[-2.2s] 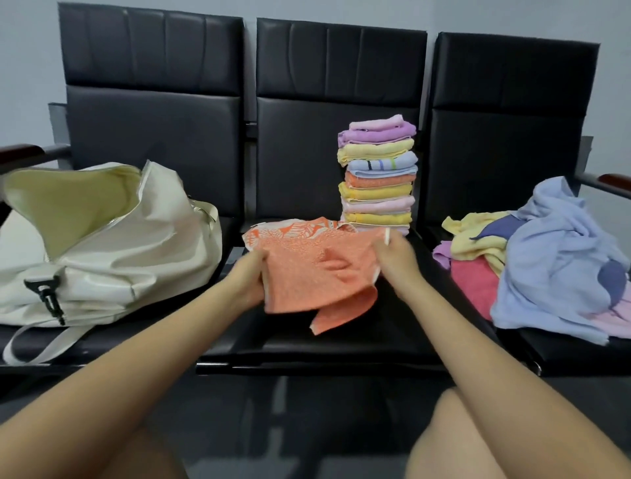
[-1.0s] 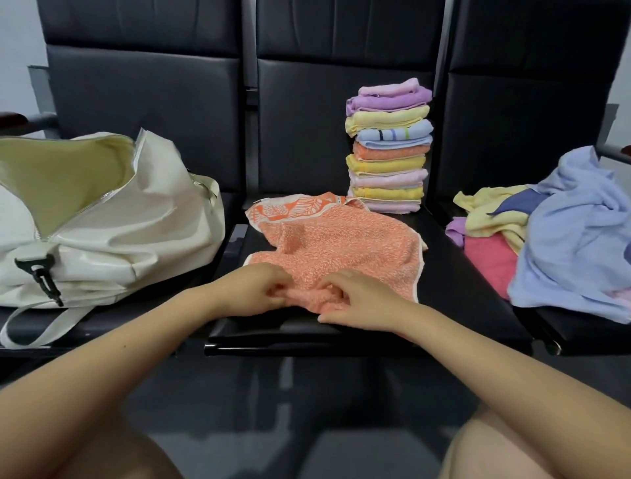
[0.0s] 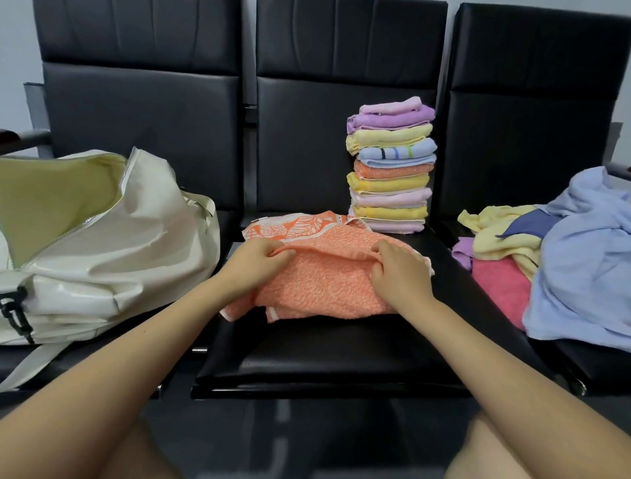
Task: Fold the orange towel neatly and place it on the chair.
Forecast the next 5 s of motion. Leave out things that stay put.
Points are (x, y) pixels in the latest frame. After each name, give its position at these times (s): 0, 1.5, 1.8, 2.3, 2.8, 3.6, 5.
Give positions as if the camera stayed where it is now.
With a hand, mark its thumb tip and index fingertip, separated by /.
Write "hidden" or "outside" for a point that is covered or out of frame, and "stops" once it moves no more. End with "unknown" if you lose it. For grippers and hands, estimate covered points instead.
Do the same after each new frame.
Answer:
orange patterned towel: (325, 269) (339, 323) (344, 322) (323, 325) (333, 323) (326, 313) (353, 217)
left hand: (292, 248)/(273, 266) (311, 289)/(301, 308) (288, 253)/(278, 277) (282, 270)/(266, 279) (273, 261)/(261, 268) (266, 260)/(255, 249) (207, 41)/(209, 33)
right hand: (377, 259)/(372, 246) (372, 301)/(392, 323) (391, 251)/(385, 257) (365, 251)/(363, 259) (360, 237)/(367, 243) (365, 240)/(368, 238) (504, 37)/(494, 53)

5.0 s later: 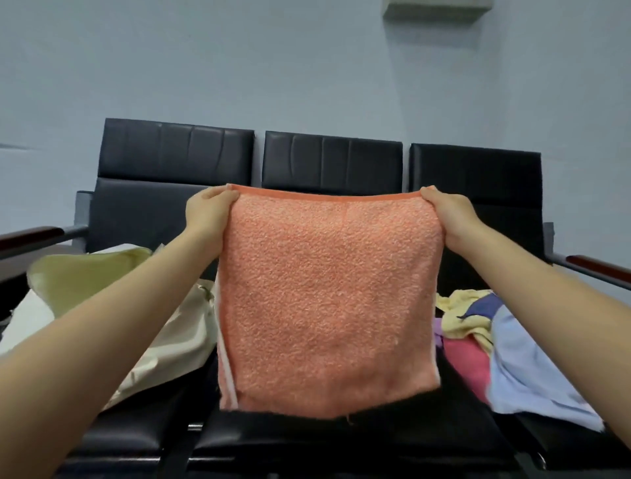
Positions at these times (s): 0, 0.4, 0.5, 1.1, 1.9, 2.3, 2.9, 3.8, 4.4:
orange patterned towel: (329, 301) (337, 376) (334, 384) (335, 389) (331, 370) (333, 372) (331, 371) (326, 372) (329, 360)
left hand: (234, 189)/(235, 182) (255, 281)/(256, 274) (256, 290)/(256, 284) (276, 303)/(262, 291) (256, 404)/(228, 424) (248, 388)/(246, 399) (255, 355)/(270, 361) (281, 442)/(276, 419) (268, 369)/(244, 375)
right hand: (418, 189)/(415, 196) (396, 290)/(401, 297) (390, 302)/(391, 306) (373, 309)/(380, 299) (295, 414)/(295, 408) (287, 443)/(282, 401) (291, 416)/(283, 389) (304, 424)/(289, 409) (410, 364)/(405, 365)

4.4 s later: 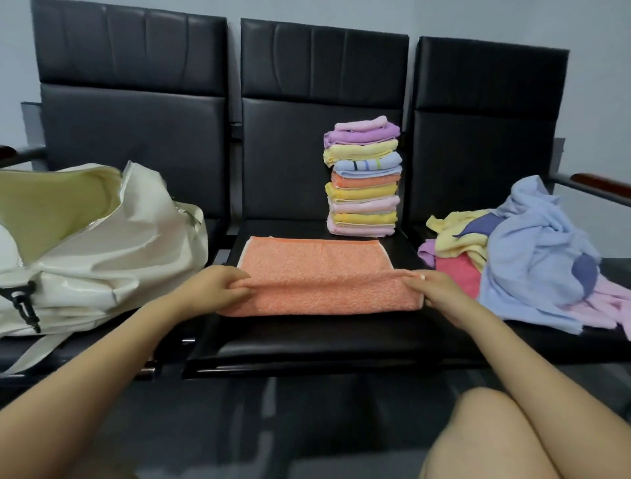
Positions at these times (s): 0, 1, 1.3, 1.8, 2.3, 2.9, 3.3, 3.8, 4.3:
orange patterned towel: (320, 278) (311, 294) (312, 296) (312, 287) (295, 287) (289, 284) (293, 287) (276, 280) (273, 287)
left hand: (256, 288)/(233, 294) (245, 258)/(252, 259) (253, 256)/(254, 256) (331, 295)/(330, 278) (278, 267)/(284, 254) (292, 289)/(291, 267) (301, 285)/(295, 270) (266, 248)/(291, 262) (243, 278)/(241, 291)
right hand: (402, 281)/(397, 282) (374, 251)/(372, 256) (370, 257)/(381, 248) (371, 277)/(390, 282) (315, 245)/(308, 238) (307, 289)/(311, 268) (317, 276)/(316, 280) (283, 282)/(275, 269) (274, 286)/(297, 262)

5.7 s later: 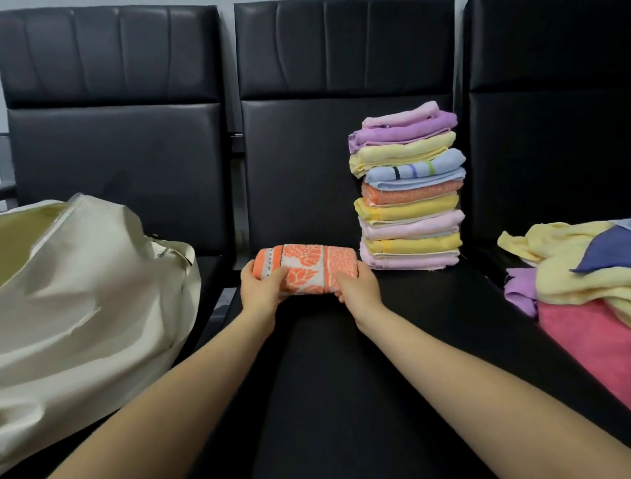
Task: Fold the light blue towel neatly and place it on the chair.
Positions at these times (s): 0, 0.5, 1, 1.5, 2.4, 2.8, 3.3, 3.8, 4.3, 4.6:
orange patterned towel: (306, 269) (311, 250) stops
light blue towel: outside outside outside outside (374, 172) (323, 293) (308, 352) (300, 346) (322, 342) (341, 322)
left hand: (285, 266)/(259, 258) (292, 262)/(262, 241) (519, 277)/(534, 280) (618, 290)/outside outside/(394, 68) (278, 236)/(302, 248) (296, 292)/(306, 318) (252, 294)/(220, 327) (253, 269)/(258, 302) (210, 247)/(235, 259)
right hand: (341, 277)/(334, 267) (356, 286)/(362, 264) outside outside outside (350, 189)/(341, 198) (325, 336)/(340, 339) (341, 350)/(377, 348) (410, 277)/(385, 293) (479, 280)/(457, 268)

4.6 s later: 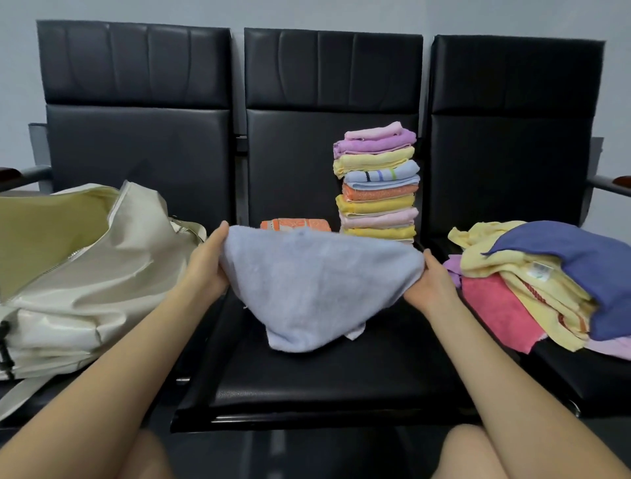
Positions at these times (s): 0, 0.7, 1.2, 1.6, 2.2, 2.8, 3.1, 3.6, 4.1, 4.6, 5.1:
light blue towel: (317, 281) (318, 281) (339, 366) (317, 367) (316, 351) (329, 362) (330, 357) (318, 347) (318, 357) (321, 355) (324, 352)
left hand: (230, 223)/(245, 234) (236, 237)/(256, 242) (261, 327)/(251, 342) (263, 274)/(258, 298) (244, 245)/(256, 257) (292, 285)/(279, 295) (301, 274)/(296, 280) (265, 239)/(269, 231) (292, 283)/(279, 299) (285, 270)/(290, 276) (267, 228)/(263, 241)
right hand: (410, 254)/(396, 246) (419, 234)/(411, 237) (404, 317)/(413, 326) (305, 286)/(311, 284) (347, 255)/(332, 267) (380, 278)/(382, 291) (376, 265)/(382, 268) (382, 271)/(384, 267) (334, 277)/(345, 288) (356, 258)/(348, 261) (405, 246)/(398, 246)

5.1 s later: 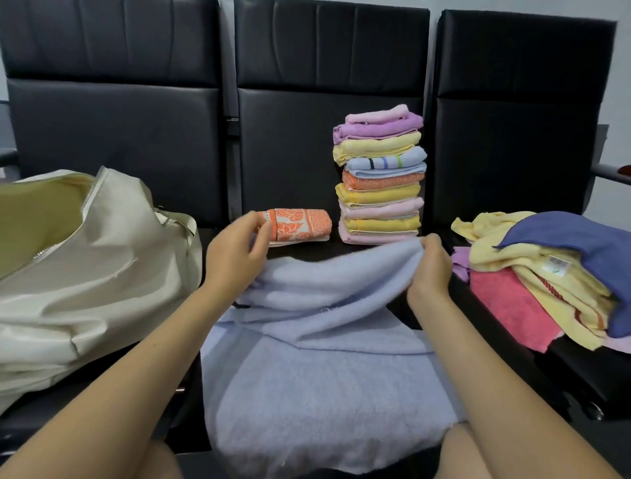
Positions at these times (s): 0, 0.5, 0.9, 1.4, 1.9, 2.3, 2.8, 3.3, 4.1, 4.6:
light blue towel: (330, 356) (323, 363) (322, 356) (323, 362) (327, 346) (327, 347) (335, 357) (334, 342) (323, 316) (321, 311)
left hand: (268, 221)/(262, 235) (268, 280)/(250, 290) (245, 253)/(242, 266) (247, 278)/(227, 278) (242, 234)/(245, 226) (266, 248)/(257, 230) (321, 420)/(313, 392) (293, 305)/(295, 303) (288, 353)/(271, 361) (275, 318)/(268, 323)
right hand: (418, 239)/(411, 240) (341, 264)/(356, 252) (368, 265)/(360, 262) (370, 260)/(372, 274) (385, 230)/(384, 233) (392, 255)/(392, 246) (363, 311)/(355, 324) (350, 373)/(359, 359) (301, 373)/(317, 342) (340, 315)/(343, 329)

